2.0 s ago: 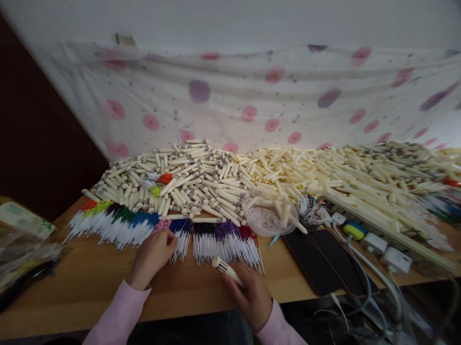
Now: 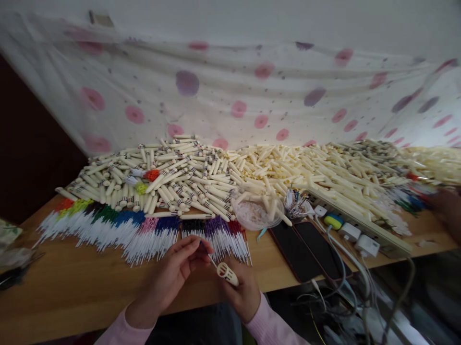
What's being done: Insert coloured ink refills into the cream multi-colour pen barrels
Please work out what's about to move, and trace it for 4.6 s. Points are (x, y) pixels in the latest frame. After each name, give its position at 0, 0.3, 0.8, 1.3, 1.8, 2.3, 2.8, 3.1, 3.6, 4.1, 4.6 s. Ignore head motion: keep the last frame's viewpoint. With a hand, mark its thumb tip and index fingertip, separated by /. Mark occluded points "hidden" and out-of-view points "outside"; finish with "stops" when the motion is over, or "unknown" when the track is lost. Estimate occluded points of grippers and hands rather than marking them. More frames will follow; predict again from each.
left hand: (203, 242)/(207, 245) (193, 237)/(195, 239) (192, 240)/(195, 241) (195, 242)/(198, 243) (196, 241)/(199, 244) (201, 244)/(205, 245) (201, 241)/(204, 245) (199, 240)/(205, 247) (214, 255)/(217, 259) (216, 256)/(213, 246) (214, 262)/(213, 250)
right hand: (222, 275)/(224, 288) (219, 271)/(223, 281) (214, 274)/(217, 281) (214, 272)/(217, 280) (214, 272)/(218, 282) (215, 272)/(219, 281) (216, 273)/(219, 282) (217, 272)/(219, 280) (217, 274)/(218, 280) (217, 274)/(219, 283) (216, 275)/(219, 285)

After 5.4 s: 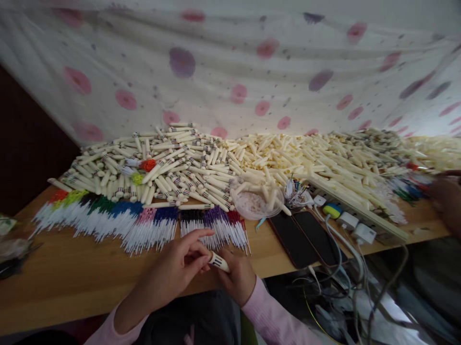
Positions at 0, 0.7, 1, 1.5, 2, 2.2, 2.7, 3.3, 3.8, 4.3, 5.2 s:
cream multi-colour pen barrel: (220, 263) (218, 261) (219, 261) (221, 260) (228, 267) (229, 269) (230, 269) (225, 253) (222, 255) stops
pink ink refill: hidden hidden (137, 225) (141, 219) (216, 251) (218, 250) (218, 253) (200, 238) (204, 241) (206, 243) hidden
left hand: (211, 255)/(218, 234) (152, 218)/(149, 220) (141, 220)/(138, 225) (148, 214)/(146, 220) (215, 236)/(212, 241) (216, 237)/(216, 235) (210, 238)/(216, 242) (180, 226)/(186, 227) (192, 229)/(196, 233) (201, 235)/(207, 240) (212, 245)/(209, 230)
right hand: (217, 265)/(217, 269) (215, 262)/(217, 269) (216, 262)/(216, 269) (216, 261)/(219, 270) (220, 267)/(213, 266) (224, 267)/(217, 272) (223, 265)/(219, 271) (222, 258)/(216, 251) (218, 261)/(213, 253) stops

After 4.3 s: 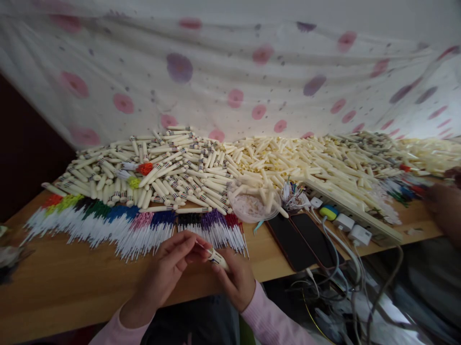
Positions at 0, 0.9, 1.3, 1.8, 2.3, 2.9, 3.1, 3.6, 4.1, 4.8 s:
cream multi-colour pen barrel: (218, 259) (217, 261) (214, 263) (213, 261) (213, 261) (213, 260) (214, 259) (226, 269) (229, 268) (222, 260)
light blue ink refill: hidden hidden hidden hidden hidden (115, 229) (113, 228) (215, 254) (215, 249) (189, 242)
left hand: (197, 239)/(203, 244) (209, 250)/(206, 234) (208, 255)/(209, 235) (117, 220)/(117, 218) (117, 224)/(117, 228) (117, 225)/(119, 230) (117, 223)/(118, 228) (219, 248)/(213, 251) (207, 234)/(212, 234) (167, 226)/(174, 227)
right hand: (214, 265)/(209, 257) (212, 266)/(209, 258) (210, 268)/(208, 260) (211, 265)/(208, 259) (211, 265)/(208, 259) (211, 265)/(208, 261) (211, 265)/(207, 262) (223, 268)/(214, 268) (224, 268)/(224, 278) (218, 265)/(213, 259)

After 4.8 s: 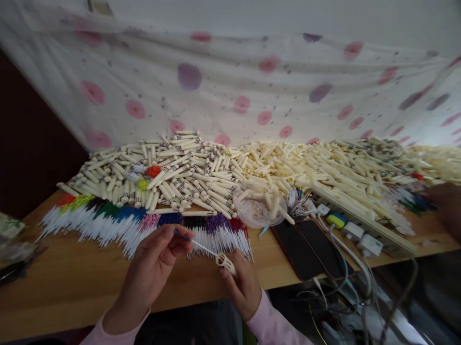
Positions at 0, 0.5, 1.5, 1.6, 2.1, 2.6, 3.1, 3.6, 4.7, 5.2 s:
light blue ink refill: (197, 244) (207, 249) (210, 248) (214, 251) (216, 253) hidden hidden hidden hidden hidden
left hand: (177, 228)/(183, 229) (198, 235)/(204, 242) (205, 240)/(211, 245) (210, 243)/(215, 247) (217, 250)/(216, 243) (213, 253)/(210, 237) (212, 260)/(210, 240) (210, 257)/(210, 251) (202, 254)/(205, 253) (105, 213)/(100, 210)
right hand: (223, 270)/(218, 264) (220, 270)/(217, 263) (218, 268)/(217, 262) (219, 267)/(217, 261) (216, 267)/(216, 261) stops

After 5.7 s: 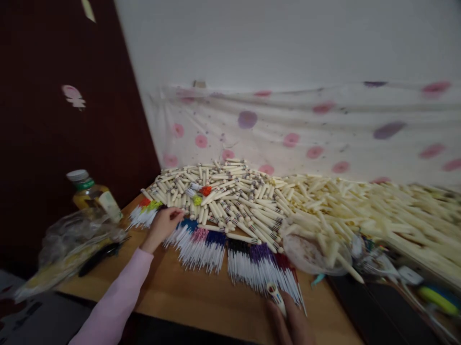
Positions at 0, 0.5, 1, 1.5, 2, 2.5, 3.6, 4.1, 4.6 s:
cream multi-colour pen barrel: (277, 298) (290, 321) (287, 323) (281, 308) (274, 300) stops
green ink refill: (177, 217) (275, 293) (281, 291) (274, 283) (268, 277) (273, 283) hidden hidden hidden
left hand: (188, 214)/(187, 216) (280, 283)/(274, 280) (278, 275)/(284, 284) (259, 257)/(267, 269) (258, 260)/(268, 272) (265, 271)/(277, 283) (269, 283)/(265, 263) (268, 284)/(265, 259) (267, 290)/(268, 261)
right hand: (273, 306)/(268, 293) (276, 314)/(273, 318) (281, 318)/(282, 334) (275, 311)/(269, 303) (272, 308)/(265, 286) stops

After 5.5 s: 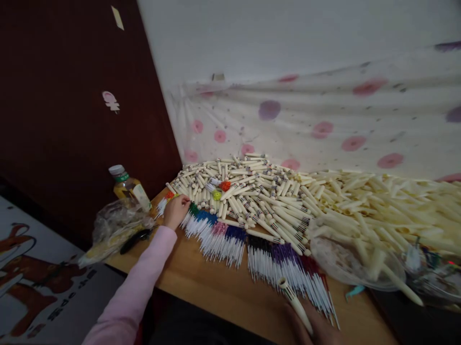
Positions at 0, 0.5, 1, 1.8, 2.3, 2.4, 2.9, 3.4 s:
cream multi-colour pen barrel: hidden hidden (303, 313) outside outside outside (310, 342) (301, 319)
dark brown ink refill: hidden hidden (189, 210) (299, 303) (300, 301) (300, 299) (286, 277) (302, 294)
left hand: (195, 203)/(193, 201) (185, 207)/(183, 204) (199, 208)/(197, 211) (302, 294)/(293, 290) (287, 272)/(293, 281) (285, 271)/(291, 280) (262, 254)/(266, 263) (278, 270)/(286, 285)

